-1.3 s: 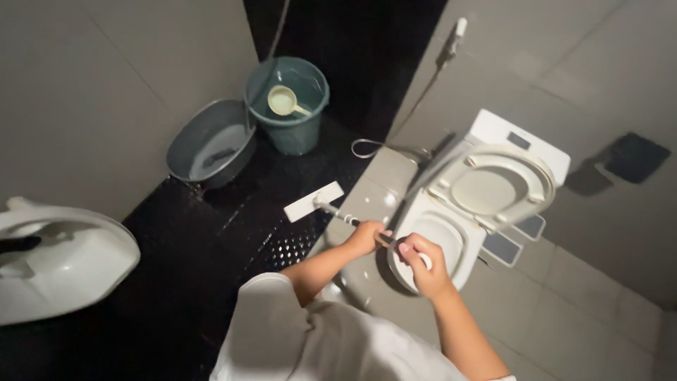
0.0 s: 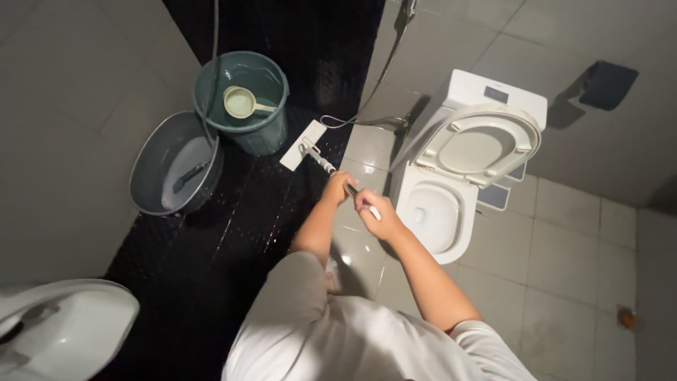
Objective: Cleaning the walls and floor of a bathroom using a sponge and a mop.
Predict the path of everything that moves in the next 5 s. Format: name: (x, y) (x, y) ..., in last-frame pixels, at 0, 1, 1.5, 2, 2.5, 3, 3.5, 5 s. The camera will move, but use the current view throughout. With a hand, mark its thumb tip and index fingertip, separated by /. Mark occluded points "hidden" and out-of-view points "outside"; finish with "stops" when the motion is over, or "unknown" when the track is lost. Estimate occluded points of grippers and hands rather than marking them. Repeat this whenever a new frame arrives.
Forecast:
white flat mop with metal handle: (331, 170) (249, 181) (238, 149) (246, 149) (254, 170) (252, 203) (248, 212) (255, 193)
white handheld bidet sprayer with hose: (410, 8) (410, 8) (402, 5) outside (336, 13) (318, 41) (327, 63) (377, 82)
left hand: (358, 180)/(349, 184) (247, 164)/(247, 181) (226, 134)/(229, 149) (241, 132)/(244, 147) (260, 152)/(259, 165) (261, 187)/(257, 205) (257, 196)/(253, 213) (266, 182)/(262, 198)
right hand: (361, 208)/(360, 206) (392, 53)/(411, 45) (392, 13)/(404, 11) outside (331, 18)/(334, 16) (311, 43)/(316, 45) (323, 65)/(327, 63) (373, 85)/(379, 80)

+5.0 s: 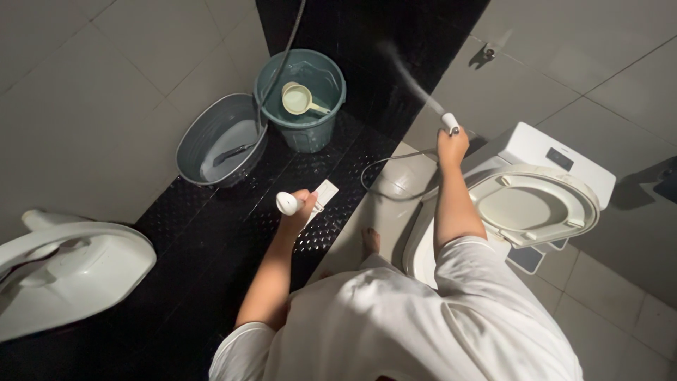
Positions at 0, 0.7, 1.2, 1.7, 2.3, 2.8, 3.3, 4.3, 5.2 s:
white flat mop with metal handle: (304, 202) (298, 193) (293, 194) (292, 195) (290, 198) (303, 191) (287, 213) (234, 271) (291, 160)
white handheld bidet sprayer with hose: (451, 126) (460, 126) (453, 145) (448, 36) outside outside (366, 118) (365, 175) (451, 128)
left hand: (316, 194)/(309, 208) (307, 180)/(297, 195) (303, 181)/(294, 195) (302, 183)/(291, 198) (299, 186)/(297, 200) (310, 175)/(307, 189) (289, 197)/(289, 208) (234, 256)/(237, 272) (285, 136)/(287, 148)
right hand: (444, 125)/(451, 122) (453, 128)/(459, 126) (448, 146)/(452, 145) (431, 35)/(437, 38) outside outside (362, 121)/(364, 116) (364, 181)/(367, 177) (444, 137)/(446, 136)

